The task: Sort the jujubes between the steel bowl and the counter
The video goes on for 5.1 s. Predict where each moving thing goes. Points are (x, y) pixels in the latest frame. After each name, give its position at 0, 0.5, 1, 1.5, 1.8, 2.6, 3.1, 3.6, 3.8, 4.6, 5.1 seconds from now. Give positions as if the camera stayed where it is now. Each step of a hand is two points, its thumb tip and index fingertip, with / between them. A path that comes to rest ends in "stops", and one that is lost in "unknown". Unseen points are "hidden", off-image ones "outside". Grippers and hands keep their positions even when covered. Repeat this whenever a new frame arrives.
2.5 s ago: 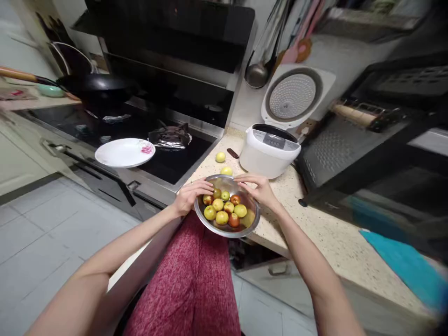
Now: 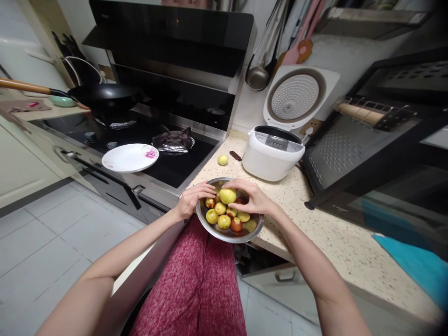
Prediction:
large pale yellow fruit: (223, 160) (223, 160) (223, 160) (221, 160) (226, 161) (242, 205) (233, 214) stops
left hand: (197, 196)/(215, 199) (197, 196)/(215, 199) (198, 196)/(216, 200) (198, 196)/(216, 199) (198, 196)/(216, 199) (196, 195)/(215, 199) (197, 196)/(215, 200) (197, 195)/(214, 200) (196, 195)/(214, 199) (198, 205)/(217, 195) (222, 240)/(237, 224)
right hand: (229, 205)/(223, 191) (228, 207)/(220, 190) (240, 169)/(234, 166) (223, 166)/(216, 160) (229, 165)/(222, 161) (243, 218)/(239, 198) (236, 227)/(226, 209) (239, 231)/(229, 208) (242, 211)/(237, 197) (247, 185)/(243, 182) (244, 183)/(250, 196)

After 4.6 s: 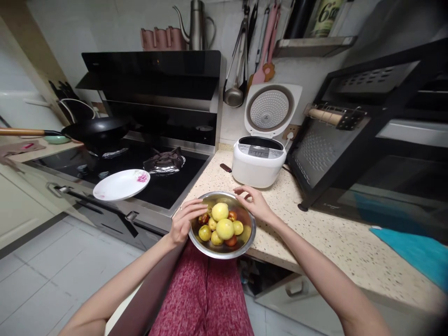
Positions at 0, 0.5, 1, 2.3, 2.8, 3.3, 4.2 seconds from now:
steel bowl: (221, 225) (221, 225) (225, 199) (221, 179) (220, 176) (225, 174) (228, 174)
large pale yellow fruit: (220, 212) (220, 212) (220, 212) (210, 182) (206, 182) (206, 185) hidden
large pale yellow fruit: (225, 229) (225, 229) (225, 229) (213, 194) (210, 193) (210, 197) hidden
left hand: (188, 224)/(206, 211) (215, 257)/(228, 238) (217, 219)/(220, 194) (226, 198)/(205, 172) (224, 198)/(202, 172) (225, 199)/(204, 173) (225, 201)/(210, 177)
right hand: (237, 196)/(233, 193) (233, 195)/(242, 206) (239, 191)/(242, 196) (231, 189)/(237, 196) (233, 181)/(239, 187) (237, 179)/(243, 184) (239, 179)/(242, 186)

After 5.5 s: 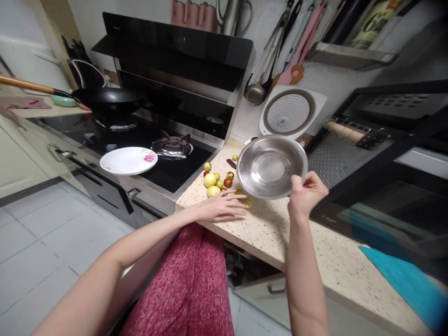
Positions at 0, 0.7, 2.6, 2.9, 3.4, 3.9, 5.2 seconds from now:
steel bowl: (272, 167) (232, 224) (235, 220) (236, 223) stops
green jujube: (234, 158) hidden (218, 146) (229, 171) (237, 208) (248, 218) (248, 218)
yellow-green jujube: (247, 202) (247, 202) (247, 202) (247, 202) (247, 202) hidden (258, 189)
left hand: (237, 221)/(248, 219) (210, 186)/(224, 192) (214, 203)/(227, 204) (212, 200)/(226, 202) (209, 204)/(226, 202) (207, 209)/(224, 203) (207, 208)/(223, 203)
right hand: (294, 178)/(301, 189) (251, 215)/(256, 216) (228, 158)/(223, 157) (237, 184)/(232, 175) (234, 213)/(224, 208) (246, 197)/(240, 196) (252, 193)/(249, 185)

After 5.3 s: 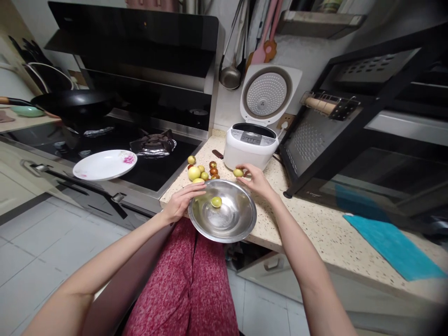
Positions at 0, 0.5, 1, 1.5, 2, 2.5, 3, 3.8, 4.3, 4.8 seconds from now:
yellow-green jujube: (238, 173) (224, 194) (223, 200) (221, 208) stops
mottled yellow-brown jujube: (216, 176) (216, 176) (216, 176) (216, 176) (216, 176) (216, 176) (216, 176) (217, 180) (225, 175) (219, 197)
left hand: (188, 201)/(206, 194) (189, 200)/(206, 194) (189, 200)/(206, 194) (189, 200)/(206, 195) (189, 200)/(207, 194) (192, 225)/(207, 201) (187, 224)/(201, 209) (185, 220)/(202, 206) stops
right hand: (236, 178)/(234, 171) (225, 199)/(217, 191) (224, 205)/(216, 200) (224, 192)/(221, 189) (229, 179)/(226, 180) (229, 178)/(226, 178) (229, 174)/(224, 173) (219, 184)/(213, 179) (224, 179)/(221, 173) (221, 204)/(214, 196)

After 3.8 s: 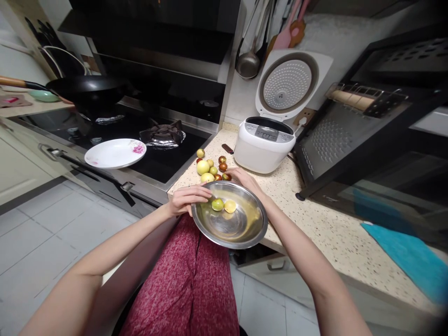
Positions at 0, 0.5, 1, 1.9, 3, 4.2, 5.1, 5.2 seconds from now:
steel bowl: (229, 214) (230, 216) (231, 215) (230, 217) (248, 214) (239, 212) stops
mottled yellow-brown jujube: (227, 175) (236, 172) (230, 195) (228, 215) (232, 210) stops
red jujube: (218, 177) (218, 177) (218, 177) (218, 177) (217, 179) (225, 175) (225, 191) (223, 195)
left hand: (193, 216)/(210, 202) (193, 219)/(211, 203) (193, 219)/(212, 202) (194, 224)/(212, 204) (215, 187)/(224, 174) (215, 185)/(224, 178) (215, 188)/(224, 185) (216, 188)/(223, 185)
right hand: (229, 180)/(222, 174) (234, 175)/(231, 169) (231, 202)/(224, 193) (228, 217)/(222, 211) (242, 184)/(234, 180) (226, 185)/(222, 176) (222, 199)/(217, 188) (222, 205)/(215, 194)

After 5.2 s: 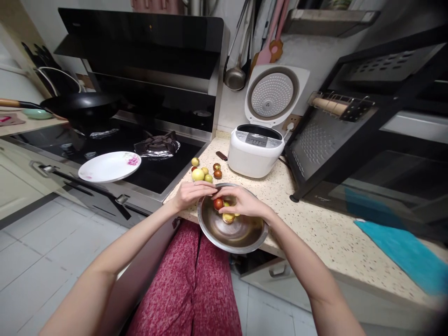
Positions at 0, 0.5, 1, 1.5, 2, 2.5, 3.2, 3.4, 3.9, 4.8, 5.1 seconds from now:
red jujube: (218, 203) (219, 215) (211, 218) stops
dark red jujube: (218, 174) (218, 174) (218, 174) (218, 174) (216, 174) (225, 191) (225, 201) (224, 202) (223, 207) stops
left hand: (211, 196)/(217, 193) (202, 207)/(215, 202) (202, 202)/(208, 205) (197, 200)/(201, 205) (196, 200)/(204, 204) stops
right hand: (217, 212)/(210, 202) (219, 223)/(209, 216) (224, 194)/(219, 191) (231, 172)/(227, 171) (217, 179)/(212, 173) (228, 196)/(221, 188) (227, 206)/(218, 201) (226, 209)/(220, 204) (223, 210)/(219, 205) (217, 170)/(212, 164) (216, 171)/(211, 166)

